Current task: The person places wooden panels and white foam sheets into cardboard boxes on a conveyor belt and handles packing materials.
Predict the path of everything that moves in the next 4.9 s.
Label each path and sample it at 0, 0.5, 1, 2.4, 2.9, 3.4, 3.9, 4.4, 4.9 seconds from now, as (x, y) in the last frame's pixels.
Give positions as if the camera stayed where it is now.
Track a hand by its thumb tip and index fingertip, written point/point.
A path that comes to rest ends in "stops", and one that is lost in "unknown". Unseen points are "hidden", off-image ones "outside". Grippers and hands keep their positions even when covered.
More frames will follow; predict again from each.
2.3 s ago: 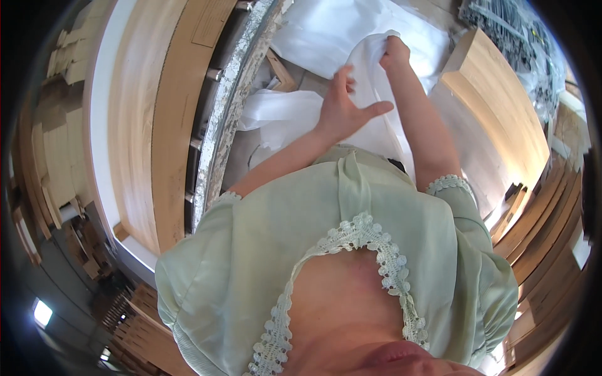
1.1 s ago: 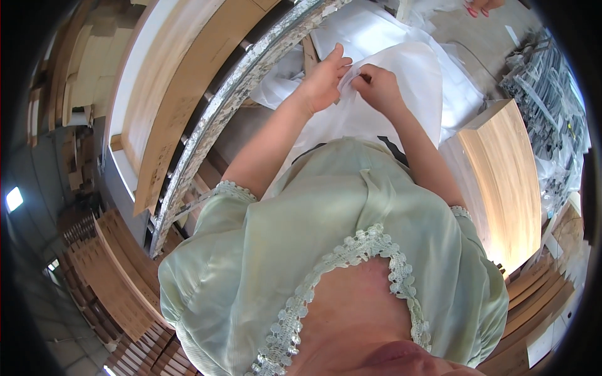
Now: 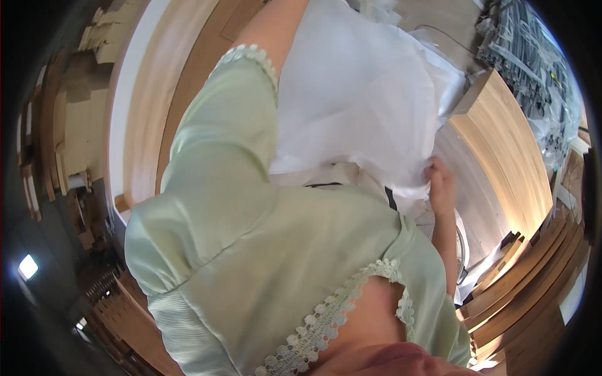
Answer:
white foam sheet: (357, 103) (383, 137) (412, 114) (117, 136) (195, 86) (193, 107) (204, 111) (208, 86) (229, 80)
left hand: outside (369, 112)/(368, 69) (342, 153)/(336, 144) (40, 169)/(39, 171) (145, 119)/(134, 107) (142, 162)/(137, 167) (148, 177)/(147, 182) (155, 212)/(154, 217) (183, 196)/(153, 171)
right hand: (429, 175)/(425, 179) (518, 128)/(504, 115) unknown

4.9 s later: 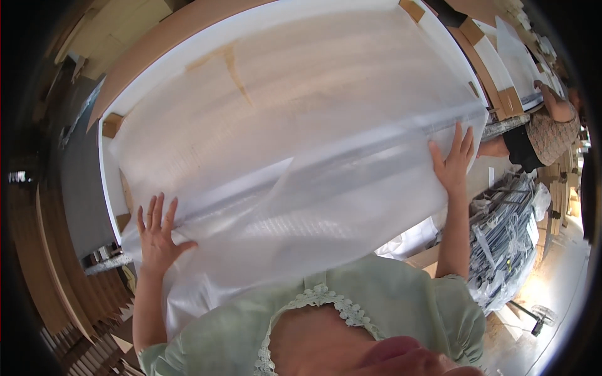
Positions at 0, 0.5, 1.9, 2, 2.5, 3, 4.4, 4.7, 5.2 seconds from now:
white foam sheet: (301, 160) (324, 177) (395, 135) (405, 131) stops
light wooden panel: (471, 283) (471, 283) (471, 283) (471, 283) (463, 282) (450, 288) (450, 214) (372, 141) (275, 121)
left hand: (190, 246)/(173, 201) (200, 238)/(175, 233) (403, 58)/(401, 50) (434, 49)/(428, 44) (418, 238)/(417, 237) (425, 240)/(422, 238) (501, 119)/(460, 91) (216, 29)/(195, 46) (146, 91)/(140, 98)
right hand: (429, 144)/(458, 124) (431, 142)/(455, 130) (399, 273)/(396, 280) (400, 282)/(396, 290) (411, 261)/(416, 276) (407, 289)/(400, 284) (463, 286)/(465, 273) (484, 227)/(479, 211) (416, 140)/(405, 132)

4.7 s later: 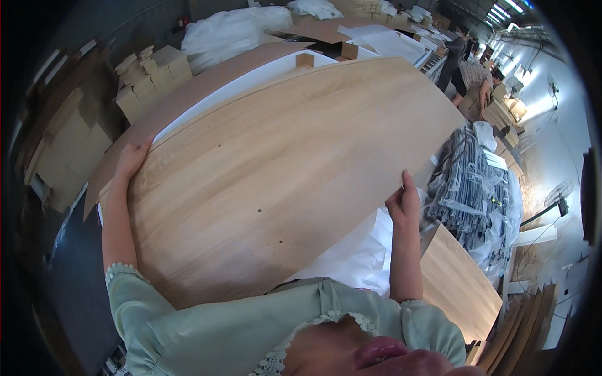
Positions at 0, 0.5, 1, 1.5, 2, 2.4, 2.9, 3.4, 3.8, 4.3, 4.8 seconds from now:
light wooden panel: (277, 174) (204, 191) (213, 158) (221, 158) (223, 158) (240, 153) (241, 150) (260, 136) (271, 127) hidden hidden
left hand: (153, 138)/(143, 155) (114, 201)/(110, 210) (121, 161)/(117, 175) (124, 165)/(121, 179) (131, 156)/(127, 168) (151, 148)/(144, 161) (224, 197)/(223, 175) (235, 206)/(245, 191) (206, 180)/(206, 170) (365, 320)/(363, 316) (358, 320)/(355, 320)
right hand: (407, 173)/(395, 167) (304, 152)/(296, 154) (293, 145)/(292, 144) (304, 149)/(303, 149) (308, 141)/(307, 140) (312, 129)/(312, 130) (293, 126)/(298, 130) (320, 139)/(319, 137) (415, 276)/(415, 275) (390, 344)/(391, 345) (396, 292)/(400, 288)

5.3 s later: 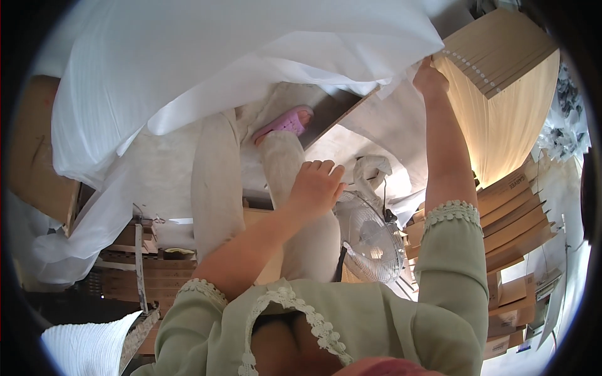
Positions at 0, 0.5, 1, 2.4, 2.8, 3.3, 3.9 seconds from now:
right hand: (424, 75)/(431, 53) (436, 79)/(447, 56) (441, 76)/(458, 56) (453, 81)/(479, 72) (456, 90)/(486, 85) (355, 187)/(361, 167) (226, 270)/(234, 238)

